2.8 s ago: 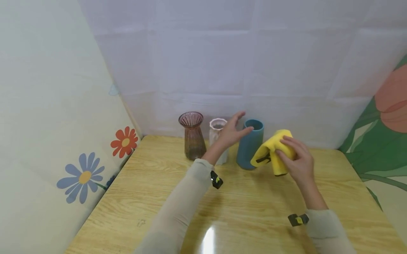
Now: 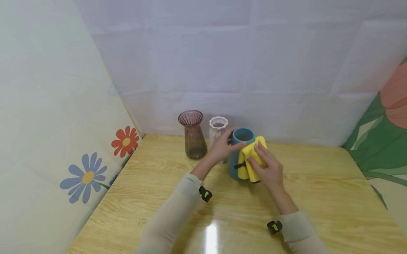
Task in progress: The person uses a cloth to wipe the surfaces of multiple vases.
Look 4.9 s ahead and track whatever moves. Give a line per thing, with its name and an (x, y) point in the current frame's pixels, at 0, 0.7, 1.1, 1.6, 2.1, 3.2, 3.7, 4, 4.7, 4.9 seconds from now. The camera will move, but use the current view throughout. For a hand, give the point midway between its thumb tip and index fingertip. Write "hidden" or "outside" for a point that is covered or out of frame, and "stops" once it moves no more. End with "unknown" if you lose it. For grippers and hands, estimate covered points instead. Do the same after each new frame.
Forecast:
blue ceramic vase: (240, 155) (226, 164) (223, 166) (222, 166) (220, 166) (216, 168) stops
yellow cleaning cloth: (252, 159) (236, 170) (233, 172) (232, 175) (231, 180) (228, 190) (231, 183) (230, 172) (226, 171) (226, 173)
left hand: (236, 135) (220, 144) (217, 146) (215, 147) (213, 148) (207, 149) stops
right hand: (245, 154) (229, 165) (226, 167) (224, 171) (224, 175) (221, 185) (226, 178) (226, 168) (218, 167) (218, 169)

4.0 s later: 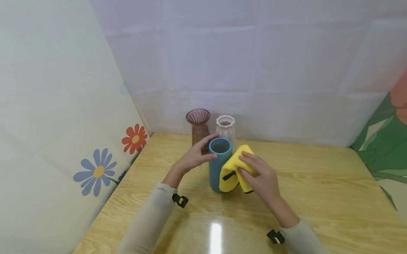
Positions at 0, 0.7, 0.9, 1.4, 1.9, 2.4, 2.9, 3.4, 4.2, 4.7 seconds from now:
yellow cleaning cloth: (237, 169) (232, 168) (232, 170) (232, 176) (233, 180) (234, 184) (236, 166) (233, 165) (231, 172) (231, 177)
right hand: (233, 165) (225, 164) (225, 166) (225, 172) (225, 177) (228, 178) (232, 162) (226, 160) (224, 168) (224, 173)

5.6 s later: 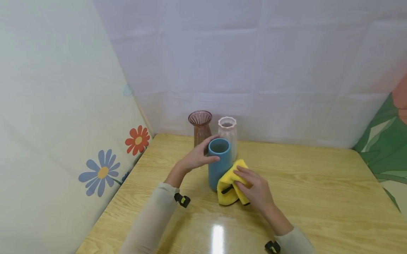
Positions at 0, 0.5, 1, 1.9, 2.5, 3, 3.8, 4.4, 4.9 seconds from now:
yellow cleaning cloth: (233, 183) (235, 170) (231, 169) (230, 176) (230, 183) (231, 188) (232, 171) (226, 174) (227, 178)
right hand: (228, 178) (229, 167) (226, 164) (224, 172) (223, 178) (224, 182) (225, 166) (217, 170) (218, 175)

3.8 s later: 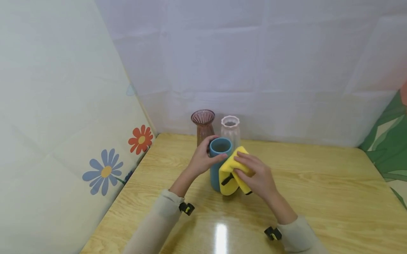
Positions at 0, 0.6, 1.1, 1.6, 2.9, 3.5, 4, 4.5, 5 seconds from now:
yellow cleaning cloth: (235, 171) (229, 173) (230, 177) (231, 182) (232, 168) (231, 171) (231, 177) (232, 183) (234, 187)
right hand: (228, 166) (220, 169) (221, 174) (221, 178) (225, 163) (223, 167) (223, 174) (224, 178) (226, 181)

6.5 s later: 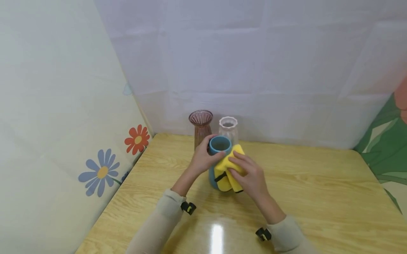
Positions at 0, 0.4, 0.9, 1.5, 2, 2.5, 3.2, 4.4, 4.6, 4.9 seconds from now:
yellow cleaning cloth: (230, 169) (229, 174) (229, 179) (231, 186) (235, 170) (232, 167) (229, 169) (227, 184) (228, 185) (232, 178)
right hand: (222, 165) (222, 170) (222, 175) (224, 181) (227, 167) (224, 163) (221, 164) (218, 179) (219, 179) (225, 172)

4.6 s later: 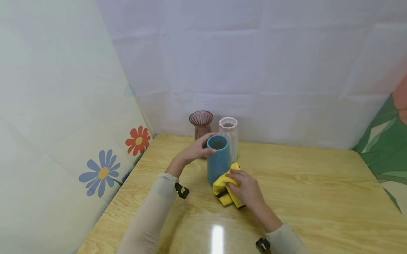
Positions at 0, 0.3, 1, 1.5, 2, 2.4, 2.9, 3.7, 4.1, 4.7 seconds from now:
yellow cleaning cloth: (228, 185) (232, 178) (229, 167) (226, 168) (227, 173) (227, 177) (229, 182) (235, 173) (231, 169) (230, 169)
right hand: (220, 179) (225, 172) (221, 162) (219, 163) (219, 168) (220, 172) (221, 176) (228, 168) (224, 164) (222, 164)

